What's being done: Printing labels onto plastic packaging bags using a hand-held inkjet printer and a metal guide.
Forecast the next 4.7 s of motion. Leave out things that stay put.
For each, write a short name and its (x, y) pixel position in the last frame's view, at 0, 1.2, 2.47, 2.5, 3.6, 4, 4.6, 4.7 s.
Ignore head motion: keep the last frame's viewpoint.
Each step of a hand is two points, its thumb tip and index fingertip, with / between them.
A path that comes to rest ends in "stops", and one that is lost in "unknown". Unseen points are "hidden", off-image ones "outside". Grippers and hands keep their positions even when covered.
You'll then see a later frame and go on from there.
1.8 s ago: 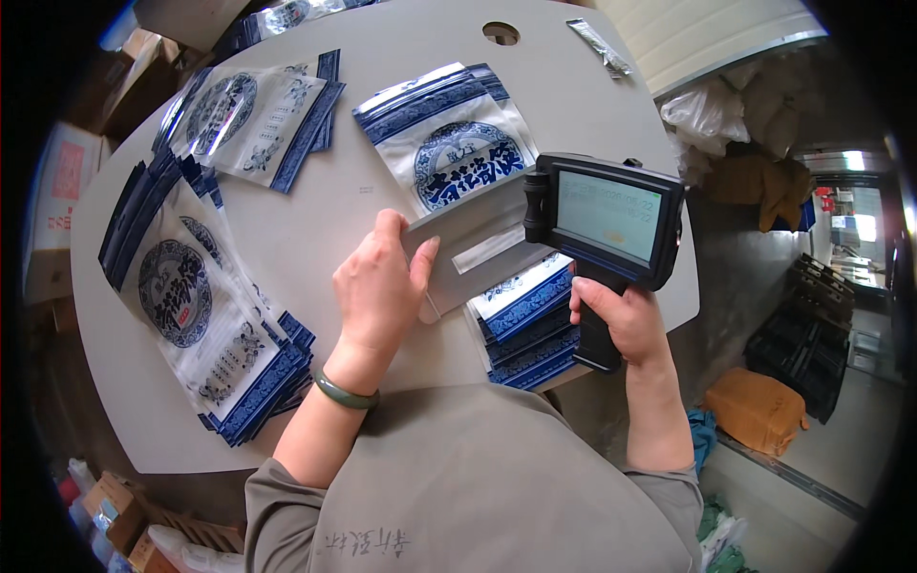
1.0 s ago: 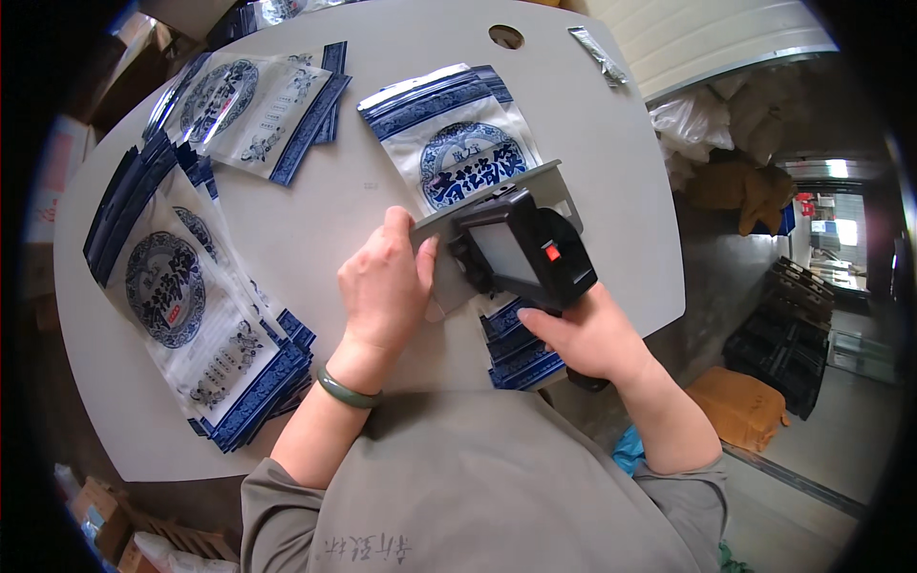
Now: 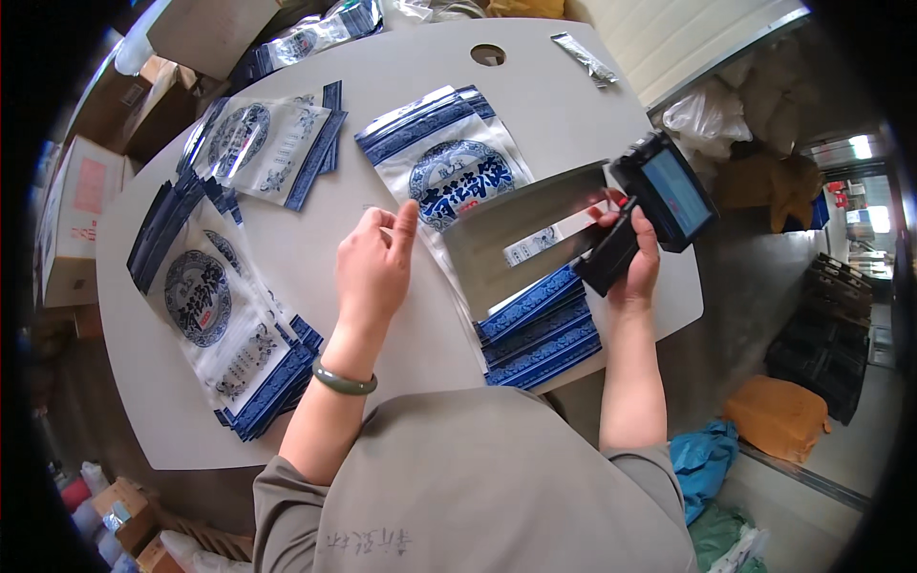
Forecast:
black hand-held inkjet printer: (652, 205) (643, 207) (594, 183) (604, 192) (641, 262) (588, 283) (532, 288) (537, 286)
slotted metal guide plate: (530, 238) (565, 183) (466, 190) (473, 193) (505, 262) (501, 261) (509, 253) (507, 254)
blue and white plastic bag: (473, 208) (462, 230) hidden hidden (211, 321) stops
left hand: (426, 217)/(401, 233) (418, 199)/(416, 184) (427, 274)/(417, 271) (408, 269)/(405, 269) (447, 273)/(421, 244) (445, 270)/(426, 243) stops
right hand: (638, 212)/(611, 192) (643, 209)/(621, 194) (557, 189)/(534, 183) (569, 195)/(547, 187) (611, 295)/(603, 278) (566, 334)/(567, 312) (521, 342)/(526, 323) (527, 341)/(534, 314)

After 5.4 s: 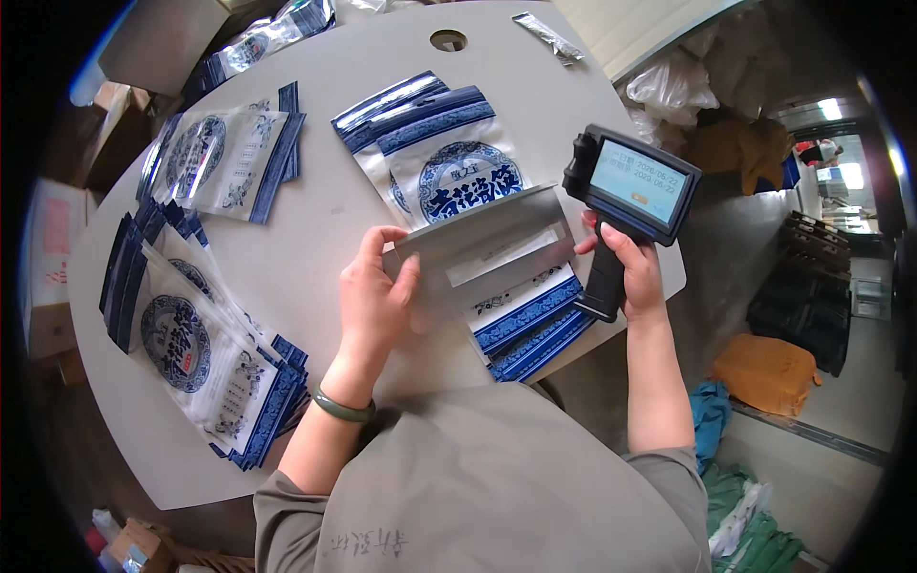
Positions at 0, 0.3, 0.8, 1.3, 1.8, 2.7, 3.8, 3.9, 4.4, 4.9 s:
black hand-held inkjet printer: (628, 203) (627, 189) (639, 205) (643, 210) (581, 146) (603, 184) (516, 237) (535, 222) (613, 166) (629, 186)
slotted metal guide plate: (484, 252) (502, 250) (523, 200) (533, 216) (463, 234) (468, 227) (465, 231) (462, 230) (474, 224) (518, 217)
blue and white plastic bag: (480, 212) (480, 212) (451, 214) (226, 336) (188, 348) stops
left hand: (412, 259)/(402, 240) (408, 230)/(403, 237) (400, 205)/(378, 211) (155, 345)/(160, 345) (219, 316)/(183, 299) (404, 234)/(370, 222) (398, 231)/(381, 227) (397, 230)/(381, 228) (396, 225)/(385, 227) (419, 188)/(379, 203)
right hand: (607, 228)/(595, 208) (611, 211)/(586, 198) (638, 213)/(609, 195) (640, 217)/(612, 199) (571, 168)/(541, 164) (579, 226)/(567, 207) (511, 285)/(517, 268) (529, 272)/(536, 261) (594, 188)/(574, 173) (631, 186)/(600, 169)

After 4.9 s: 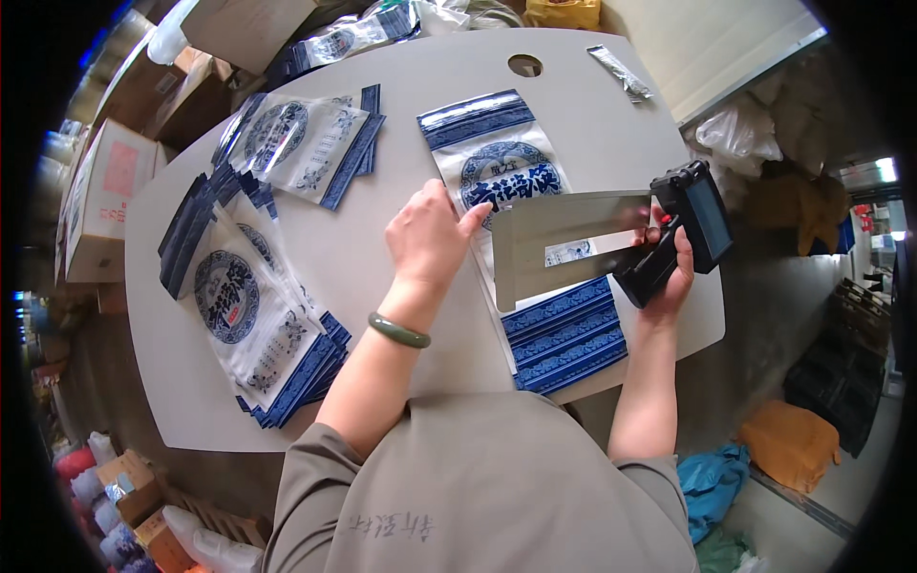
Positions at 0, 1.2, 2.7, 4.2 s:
black hand-held inkjet printer: (682, 229) (662, 212) (566, 253) (669, 205)
slotted metal guide plate: (573, 245) (529, 247) (497, 240) (543, 240)
left hand: (483, 202)/(445, 210) (243, 293)/(210, 274) (452, 232)/(429, 219) (463, 206)/(451, 212)
right hand: (683, 229)/(656, 209) (649, 212)/(625, 200) (541, 302)/(546, 289) (661, 214)/(635, 200)

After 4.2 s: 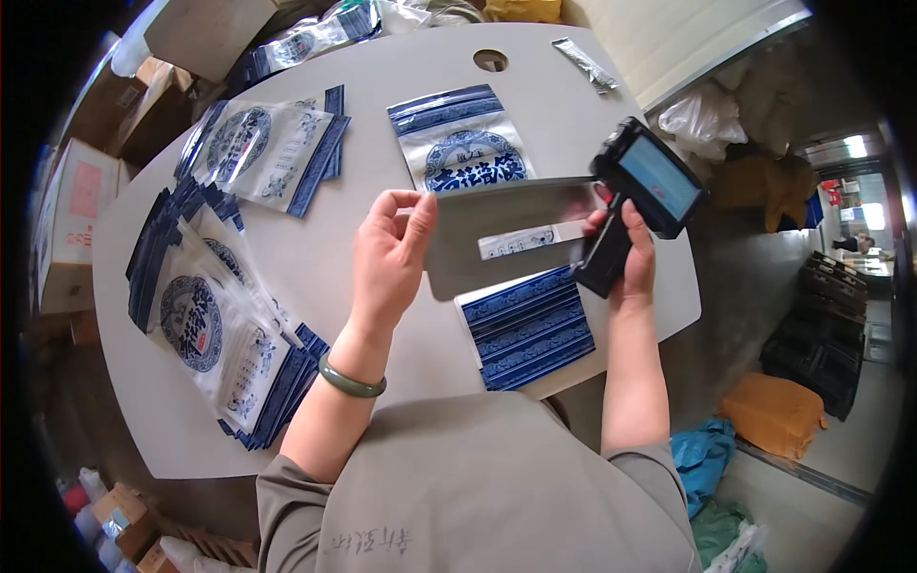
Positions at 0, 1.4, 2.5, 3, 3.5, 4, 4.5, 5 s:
black hand-held inkjet printer: (639, 193) (652, 208) (655, 207) (649, 202) (624, 193) (620, 192) (632, 168) (651, 226)
slotted metal guide plate: (516, 235) (544, 183) (573, 199) (560, 195) (492, 199) (497, 201) (484, 217) (497, 231)
blue and white plastic bag: (480, 189) (479, 211) (214, 305) (202, 331) (202, 326) (202, 321) stops
left hand: (435, 205)/(422, 212) (444, 220)/(426, 238) (173, 328)/(153, 313) (172, 370)/(149, 363) (201, 309)/(197, 301) (452, 304)/(433, 259) (428, 236)/(415, 208) (435, 249)/(418, 223)
right hand: (632, 203)/(605, 190) (659, 208)/(628, 186) (662, 212)/(635, 186) (651, 204)/(632, 180) (613, 196)/(587, 183) (609, 190)/(582, 181) (627, 182)/(594, 176) (635, 235)/(607, 216)

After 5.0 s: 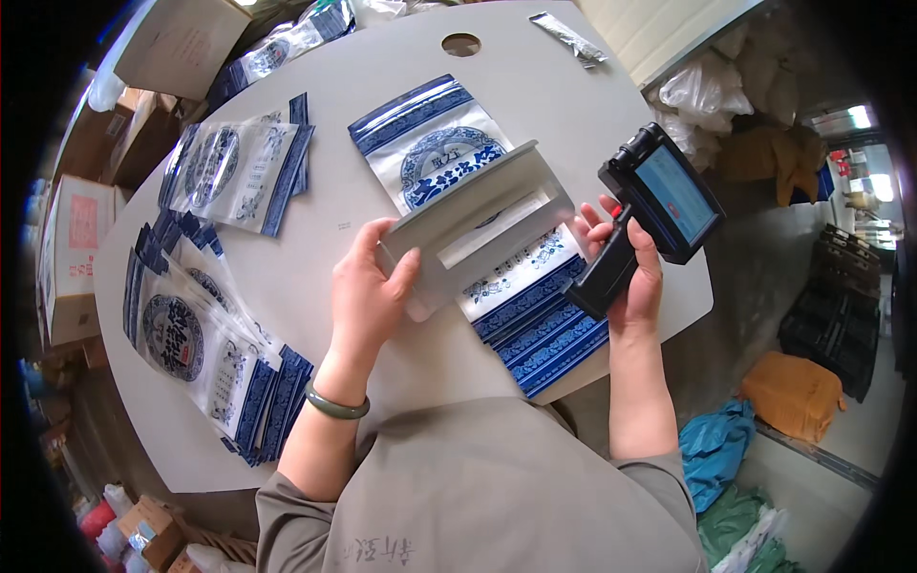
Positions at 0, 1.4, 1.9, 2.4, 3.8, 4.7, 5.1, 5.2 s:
black hand-held inkjet printer: (652, 211) (529, 250) (512, 251) (639, 190) (665, 204) (631, 157) (641, 195) (630, 211)
slotted metal guide plate: (480, 229) (474, 231) (477, 228) (479, 228) (565, 222) (486, 241) stops
blue and white plastic bag: (466, 196) (466, 196) (466, 196) (466, 196) (217, 319) (194, 345) stops
left hand: (413, 255)/(394, 228) (420, 240)/(391, 230) (420, 240)/(398, 233) (406, 235)/(389, 227) (175, 322)/(154, 298) (422, 261)/(406, 239) (425, 257)/(389, 242) (424, 257)/(386, 245)
right hand: (634, 222)/(603, 201) (523, 313)/(527, 291) (508, 307)/(518, 296) (617, 223)/(610, 213) (670, 217)/(642, 190) (615, 174)/(588, 160) (622, 237)/(606, 213) (611, 255)/(601, 233)

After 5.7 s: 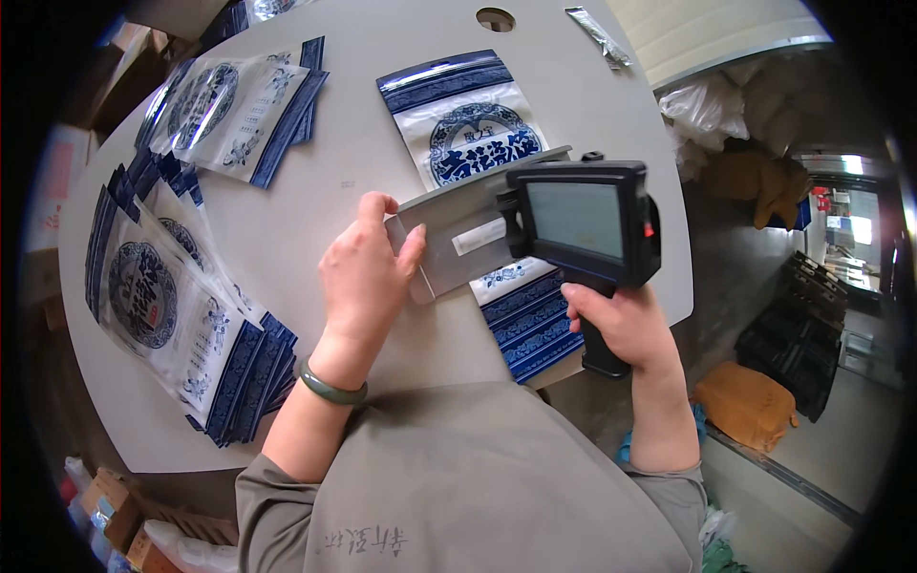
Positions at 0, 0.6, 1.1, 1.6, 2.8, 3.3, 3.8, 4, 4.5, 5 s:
black hand-held inkjet printer: (583, 239) (537, 243) (624, 215) (656, 189) (660, 196) (668, 194) (672, 220) (681, 227) (677, 207) (668, 211)
slotted metal guide plate: (480, 223) (483, 224) (488, 219) (520, 226) (579, 180) (589, 178) (589, 201) (599, 173) (622, 168) (587, 175)
blue and white plastic bag: (490, 175) (490, 175) (490, 175) (490, 175) (172, 310) (183, 286) (414, 184) (437, 215) (217, 261) (168, 329)
blue and white plastic bag: hidden hidden hidden hidden hidden hidden hidden (455, 225) (479, 205) (479, 205)
left hand: (418, 232)/(390, 214) (421, 230)/(395, 211) (415, 229)/(392, 211) (452, 198)/(438, 194) (130, 329)/(110, 322) (133, 311)/(125, 302) (306, 153)/(312, 134) (366, 182)/(358, 180) (146, 309)/(121, 296) (128, 333)/(101, 341)
right hand: (566, 291)/(566, 271) (531, 296)/(538, 269) (606, 247)/(604, 243) (651, 204)/(617, 180) (666, 205)/(647, 177) (674, 203)/(653, 178) (680, 227)/(652, 191) (684, 229)/(660, 192) (680, 217)/(661, 192) (671, 211)/(656, 189)

